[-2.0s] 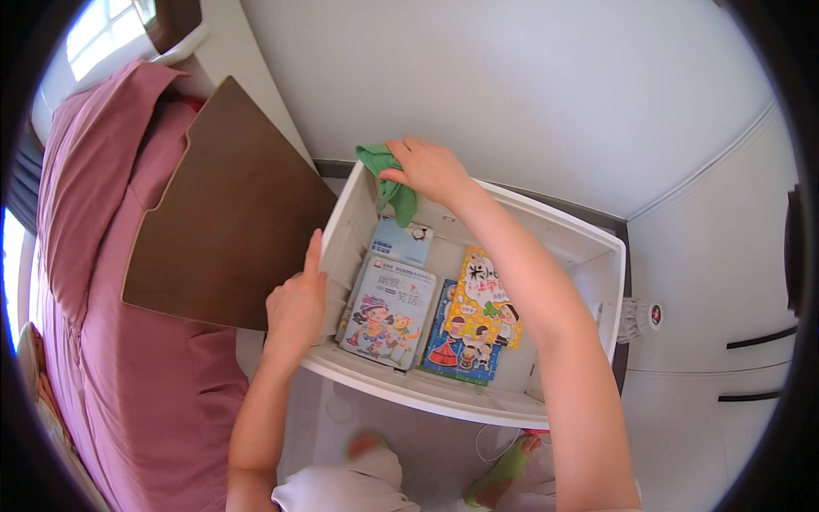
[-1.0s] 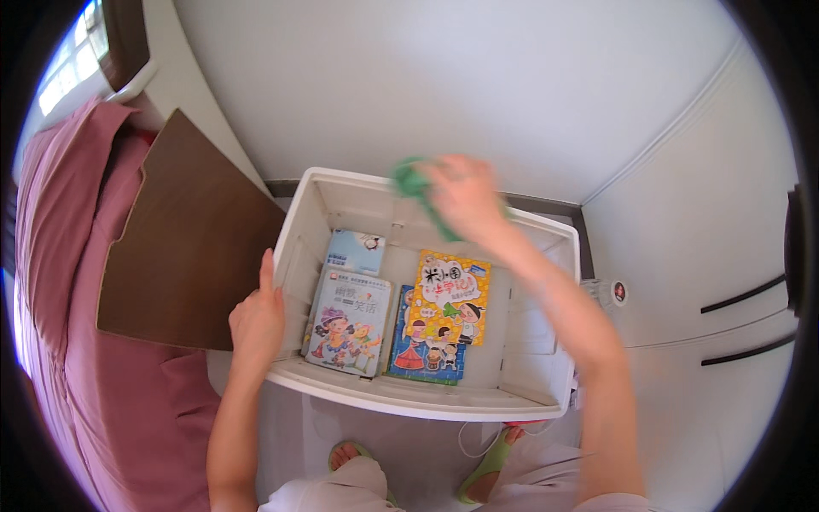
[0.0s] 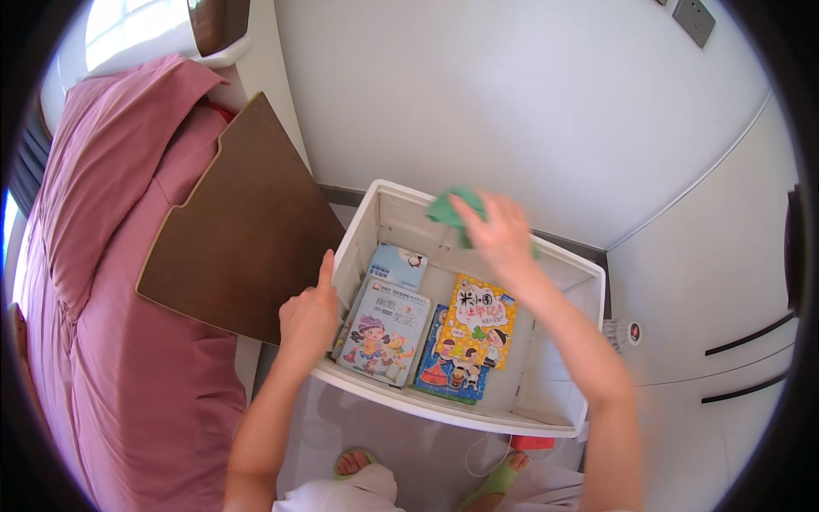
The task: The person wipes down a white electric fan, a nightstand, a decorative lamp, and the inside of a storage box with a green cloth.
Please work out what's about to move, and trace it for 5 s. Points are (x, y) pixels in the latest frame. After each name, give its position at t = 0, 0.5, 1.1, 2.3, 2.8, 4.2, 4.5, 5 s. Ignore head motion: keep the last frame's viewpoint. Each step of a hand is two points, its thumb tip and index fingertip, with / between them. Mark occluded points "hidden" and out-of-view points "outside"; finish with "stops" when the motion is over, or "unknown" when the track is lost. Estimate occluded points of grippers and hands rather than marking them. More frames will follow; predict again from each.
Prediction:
green cloth: (456, 212) (423, 220) (502, 258) (503, 352) (454, 359) (403, 283) (401, 315) (511, 380)
left hand: (329, 298)/(324, 253) (332, 295)/(324, 254) (326, 293)/(322, 249) (478, 340)/(485, 338) (335, 299)/(332, 272) (322, 305)/(318, 265) (323, 304)/(320, 264) (374, 325)/(391, 290)
right hand: (480, 224)/(458, 197) (390, 203)/(388, 196) (507, 247)/(505, 231) (541, 308)/(536, 294) (444, 318)/(450, 297) (412, 264)/(402, 243) (385, 342)/(374, 324) (481, 370)/(489, 368)

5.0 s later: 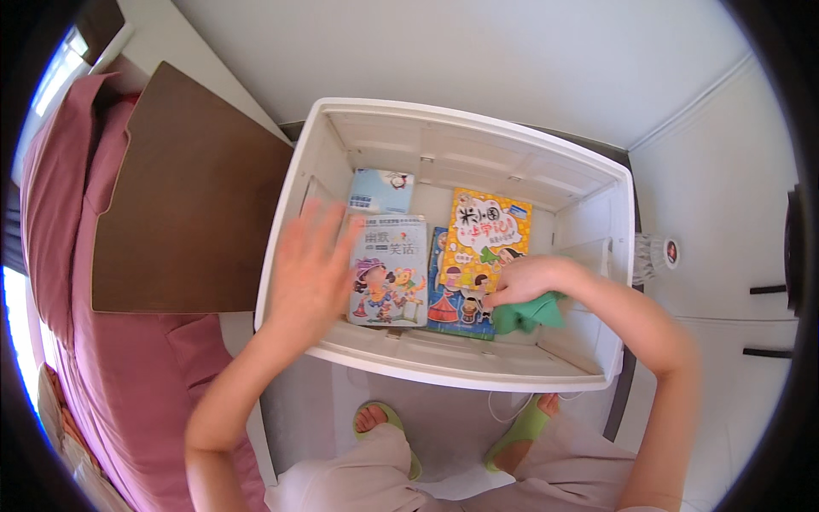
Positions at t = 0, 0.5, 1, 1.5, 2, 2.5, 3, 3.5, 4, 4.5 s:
green cloth: (527, 312) (504, 236) (478, 287) (502, 250) (449, 302) (424, 323) (514, 316) (392, 258) (409, 193) (528, 238)
stack of books with pale cartoon cover: (388, 270) (376, 265) (372, 276) (375, 271) (376, 272) (373, 269) (447, 279) (464, 282) stops
light blue tissue pack: (381, 192) (381, 192) (381, 192) (381, 192) (381, 192) (381, 192) (381, 192) (381, 192) (369, 192) (469, 265)
yellow cartoon book: (486, 241) (488, 243) (484, 253) (480, 265) (476, 274) (485, 234) stops
left hand: (346, 269)/(354, 224) (410, 310)/(408, 295) (427, 227)/(412, 227) (440, 250)/(412, 233) (387, 264)/(416, 238) (388, 263)/(419, 233) (488, 225)/(495, 192) (311, 200)/(287, 147) (307, 201)/(296, 149) (303, 199)/(297, 147)
right hand: (490, 303)/(501, 298) (478, 226)/(482, 192) (455, 271)/(458, 258) (484, 232)/(487, 215) (420, 286)/(423, 249) (400, 293)/(421, 260) (486, 290)/(492, 275) (361, 238)/(375, 228) (381, 218)/(379, 211) (485, 281)/(489, 266)

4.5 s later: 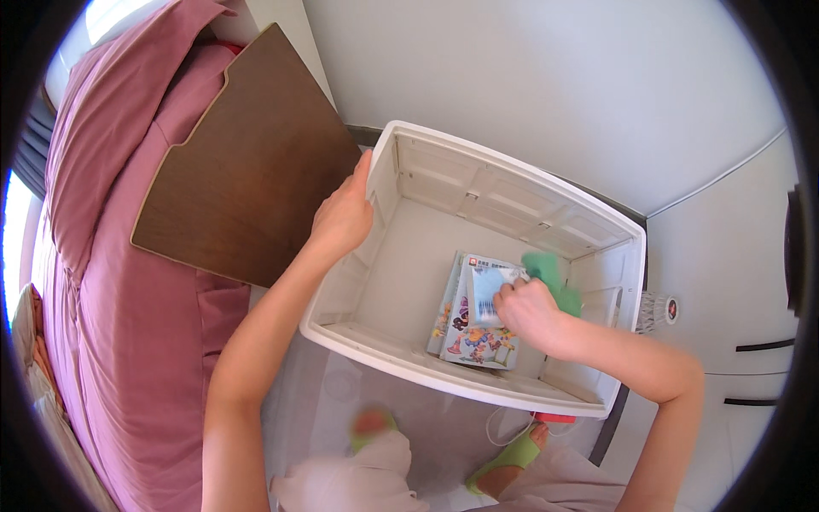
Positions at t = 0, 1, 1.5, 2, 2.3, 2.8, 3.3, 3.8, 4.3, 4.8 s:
green cloth: (550, 279) (403, 277) (403, 259) (401, 259) (418, 254) (397, 284) (396, 334) (397, 320) (364, 322) (382, 342)
white plastic storage box: (476, 271) (467, 274) (468, 280) (468, 279) (472, 293) (473, 292) (466, 289) stops
light blue tissue pack: (494, 296) (512, 302) stops
left hand: (358, 202)/(363, 153) (358, 209)/(357, 159) (359, 220)/(360, 171) (402, 121)/(397, 122) (414, 131)/(416, 155) (415, 129)/(417, 153) (409, 132)/(409, 154) (405, 134)/(407, 156) (406, 129)/(406, 151) (405, 128)/(409, 148)
right hand: (506, 312)/(512, 299) (392, 251)/(390, 234) (392, 229)/(396, 218) (405, 225)/(410, 220) (397, 218)/(401, 211) (381, 255)/(383, 252) (365, 326)/(363, 322) (386, 293)/(386, 287) (373, 314)/(371, 303) (358, 338)/(357, 332)

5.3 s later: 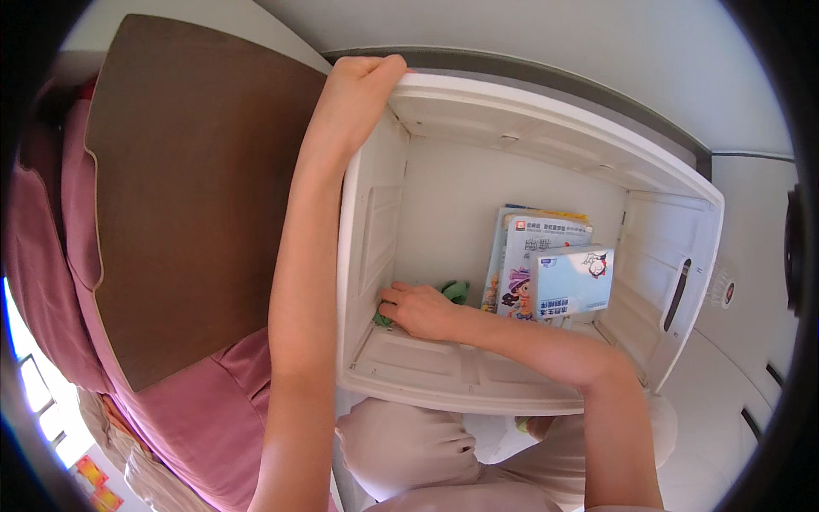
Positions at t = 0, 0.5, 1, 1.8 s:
green cloth: (438, 300) (437, 217) (421, 250) (436, 318)
left hand: (399, 63)/(408, 86) (390, 61)/(398, 83) (394, 52)/(391, 73) (397, 54)/(387, 80)
right hand: (398, 319)/(389, 314) (422, 207)/(414, 184) (410, 264)/(403, 253) (426, 314)/(412, 315)

